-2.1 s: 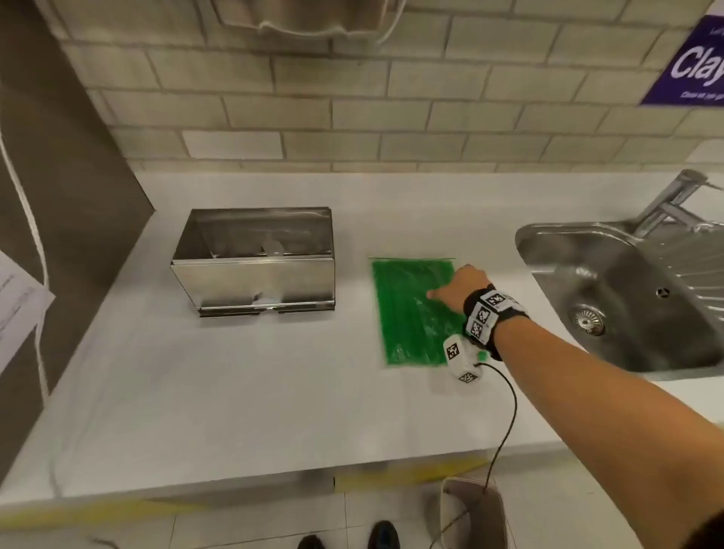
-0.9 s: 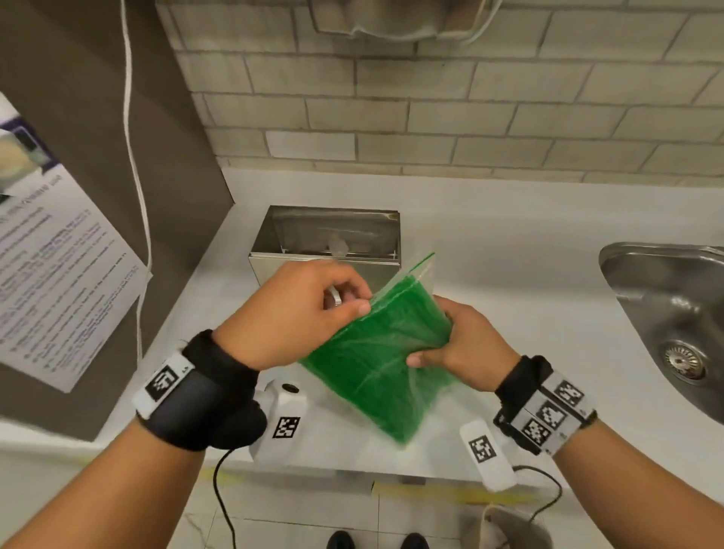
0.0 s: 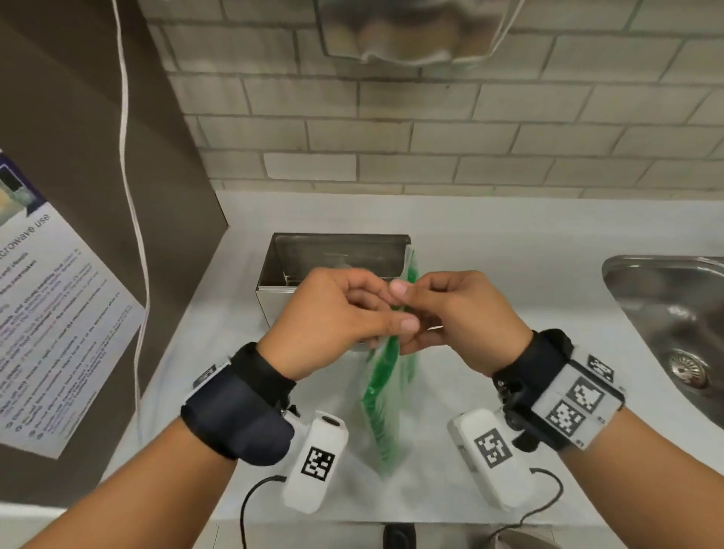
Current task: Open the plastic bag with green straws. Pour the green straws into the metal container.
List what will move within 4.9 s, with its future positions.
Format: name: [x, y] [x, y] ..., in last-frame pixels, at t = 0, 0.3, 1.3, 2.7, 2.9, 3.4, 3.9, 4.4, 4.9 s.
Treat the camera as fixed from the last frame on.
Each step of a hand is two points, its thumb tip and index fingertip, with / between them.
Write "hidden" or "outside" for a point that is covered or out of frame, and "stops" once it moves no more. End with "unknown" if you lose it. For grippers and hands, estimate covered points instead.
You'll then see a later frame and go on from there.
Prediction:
clear plastic zip bag: [388, 379] [401, 358] [376, 337] [341, 296] [337, 285] [337, 282] [337, 286] [355, 286] [369, 290]
bunch of green straws: [386, 385] [390, 377] [374, 363] [346, 315] [347, 305] [339, 291] [345, 294] [363, 289] [379, 287]
left hand: [408, 321]/[395, 307] [396, 280]/[411, 277] [384, 282]/[374, 286] [340, 296]/[301, 222] [332, 248]/[303, 215] [340, 280]/[325, 228] [350, 251]/[345, 225] [298, 220]/[301, 227] [325, 271]/[325, 231]
right hand: [393, 288]/[401, 310] [414, 273]/[415, 281] [386, 278]/[399, 266] [368, 238]/[355, 231] [354, 254]/[364, 266] [361, 267]/[379, 232] [339, 308]/[358, 245] [350, 307]/[380, 254] [362, 301]/[394, 254]

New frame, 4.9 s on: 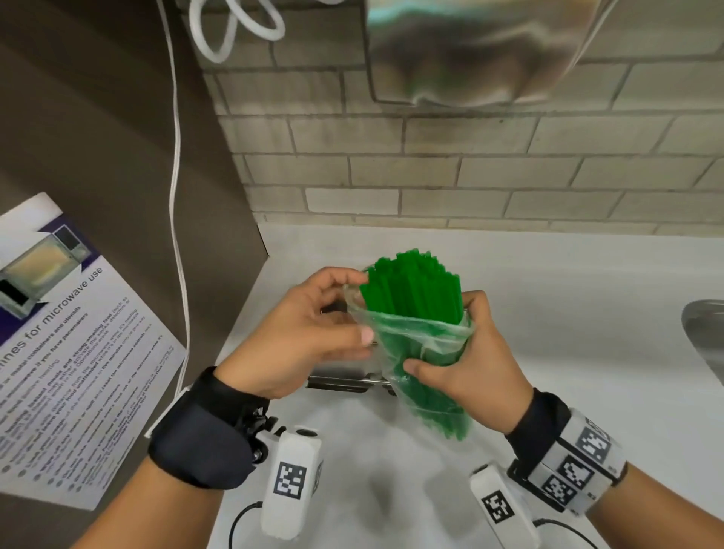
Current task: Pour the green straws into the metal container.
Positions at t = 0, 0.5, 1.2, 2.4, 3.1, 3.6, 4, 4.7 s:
clear plastic zip bag: [416, 357] [439, 335] [394, 296] [392, 262] [457, 223] [491, 176] [461, 203] [568, 259]
bunch of green straws: [421, 334] [439, 300] [345, 265] [376, 279] [389, 299] [409, 307] stops
left hand: [369, 337]/[370, 289] [392, 338]/[368, 355] [352, 289]/[371, 282] [328, 358]/[326, 270] stops
right hand: [407, 365]/[444, 313] [421, 310]/[459, 270] [445, 322]/[442, 282] [394, 252]/[415, 191] [510, 153]/[472, 174] [568, 76]/[541, 140] [483, 122]/[460, 128] [604, 243]/[622, 247]

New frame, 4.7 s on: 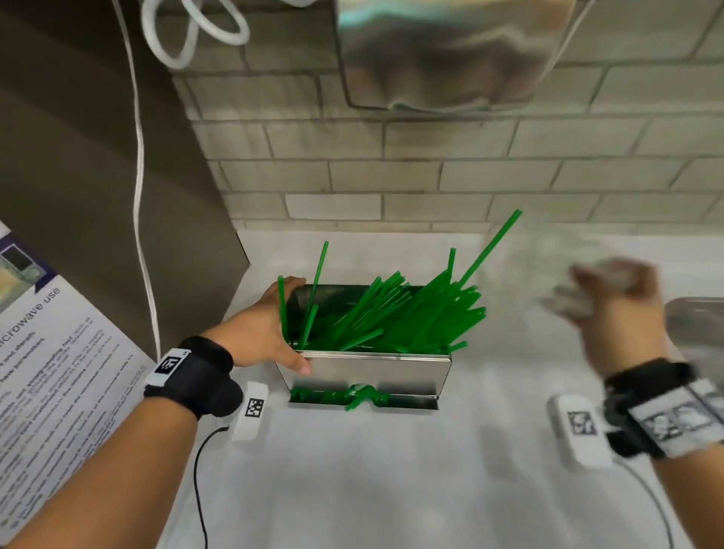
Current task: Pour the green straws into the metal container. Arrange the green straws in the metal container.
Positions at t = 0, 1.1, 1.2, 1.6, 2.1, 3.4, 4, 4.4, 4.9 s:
clear plastic zip bag: [549, 266] [480, 309] stops
bunch of green straws: [398, 319] [388, 326] [386, 323] [389, 321] [301, 281] [498, 84] [544, 110] [496, 175] [368, 274]
left hand: [308, 372]/[308, 283] [377, 342]/[369, 320] [374, 340]/[366, 332] [381, 350]/[379, 334] [334, 273]/[324, 280] [460, 370]/[449, 258] [463, 344]/[455, 308] [374, 276]/[364, 263] [369, 285]/[362, 263]
right hand: [583, 249]/[602, 252] [390, 313]/[381, 314] [390, 319]/[388, 327] [394, 304]/[390, 315] [373, 301]/[368, 279] [412, 134]/[428, 157] [470, 140]/[478, 167] [436, 182]/[445, 200] [368, 269]/[371, 282]

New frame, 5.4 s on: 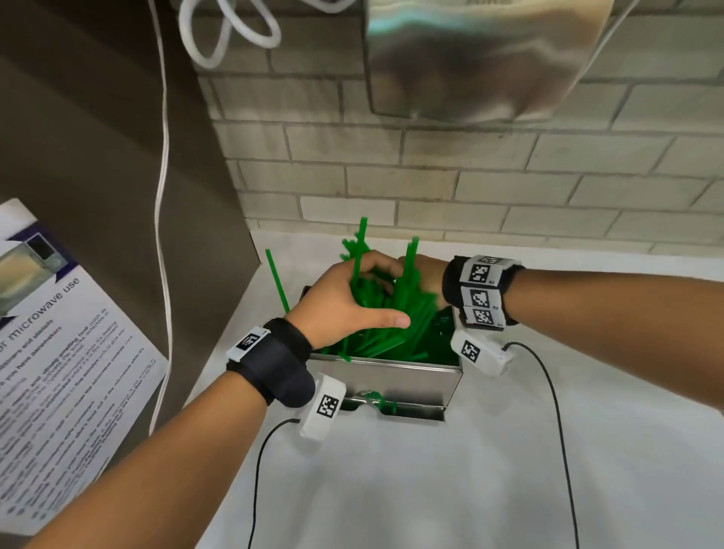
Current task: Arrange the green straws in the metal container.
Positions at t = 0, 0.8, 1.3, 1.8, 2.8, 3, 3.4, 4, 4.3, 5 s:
bunch of green straws: [390, 311] [425, 321] [401, 324] [412, 316] [424, 257] [434, 207] [435, 151] [400, 167] [438, 124] [372, 149]
left hand: [405, 317]/[398, 276] [459, 352]/[440, 279] [370, 294]/[330, 239] [409, 277]/[398, 267] [397, 367]/[387, 301] [422, 354]/[408, 316] [390, 310]/[363, 243] [376, 288]/[371, 280] [340, 275]/[341, 258] [290, 255]/[295, 254]
right hand: [382, 298]/[382, 301] [441, 225]/[424, 213] [420, 270]/[418, 248] [441, 280]/[419, 268] [396, 226]/[398, 236] [398, 175]/[401, 189] [399, 117]/[401, 141] [349, 154]/[366, 172] [394, 69]/[417, 119] [322, 174]/[340, 177]

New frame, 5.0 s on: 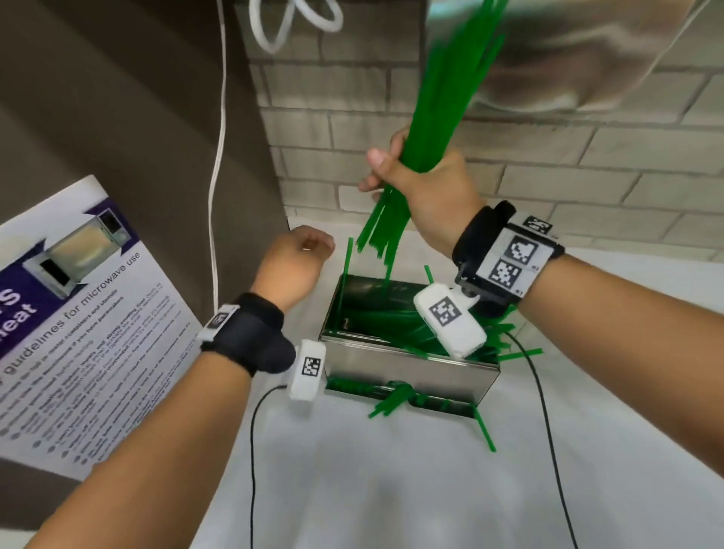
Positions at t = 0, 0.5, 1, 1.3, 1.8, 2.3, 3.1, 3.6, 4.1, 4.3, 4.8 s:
bunch of green straws: [430, 136] [391, 246] [427, 181] [455, 125] [400, 168] [392, 275] [384, 296] [454, 326] [442, 312] [418, 285] [407, 235]
left hand: [332, 241]/[336, 241] [361, 281]/[358, 274] [424, 342]/[418, 311] [450, 389]/[452, 305] [464, 377]/[463, 317] [465, 374]/[475, 329] [480, 358]/[472, 316] [451, 372]/[453, 320] [441, 333]/[447, 307] [426, 295]/[434, 285] [441, 215]/[424, 217]
right hand: [373, 160]/[391, 164] [364, 269]/[373, 278] [396, 199]/[402, 207] [411, 154]/[421, 141] [367, 202]/[373, 197] [390, 301]/[391, 294] [393, 294]/[395, 279] [444, 271]/[441, 267] [448, 304]/[441, 293] [461, 265]/[448, 272] [378, 302]/[377, 245]

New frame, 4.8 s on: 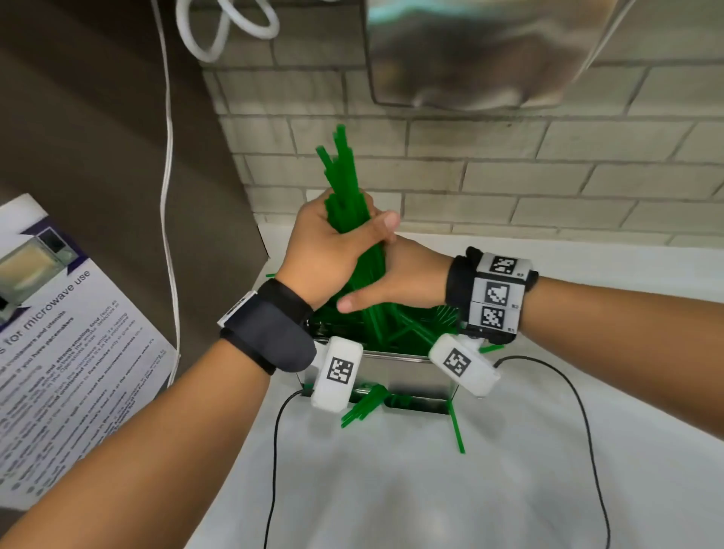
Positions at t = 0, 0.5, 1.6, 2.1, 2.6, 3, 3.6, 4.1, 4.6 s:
bunch of green straws: [360, 238] [350, 253] [421, 161] [405, 178] [402, 192] [354, 265] [361, 310] [379, 319] [390, 319]
left hand: [392, 217]/[376, 219] [363, 196]/[362, 192] [305, 261]/[300, 252] [331, 319]/[344, 304] [313, 266]/[320, 259] [295, 303]/[284, 276] [258, 307]/[258, 295] [307, 271]/[307, 267] [351, 303]/[364, 293]
right hand: [337, 306]/[337, 249] [334, 297]/[335, 289] [386, 141]/[394, 152] [376, 167]/[378, 169] [375, 177]/[375, 182] [328, 279]/[335, 274] [366, 335]/[350, 288] [428, 272]/[413, 274] [448, 294]/[438, 284]

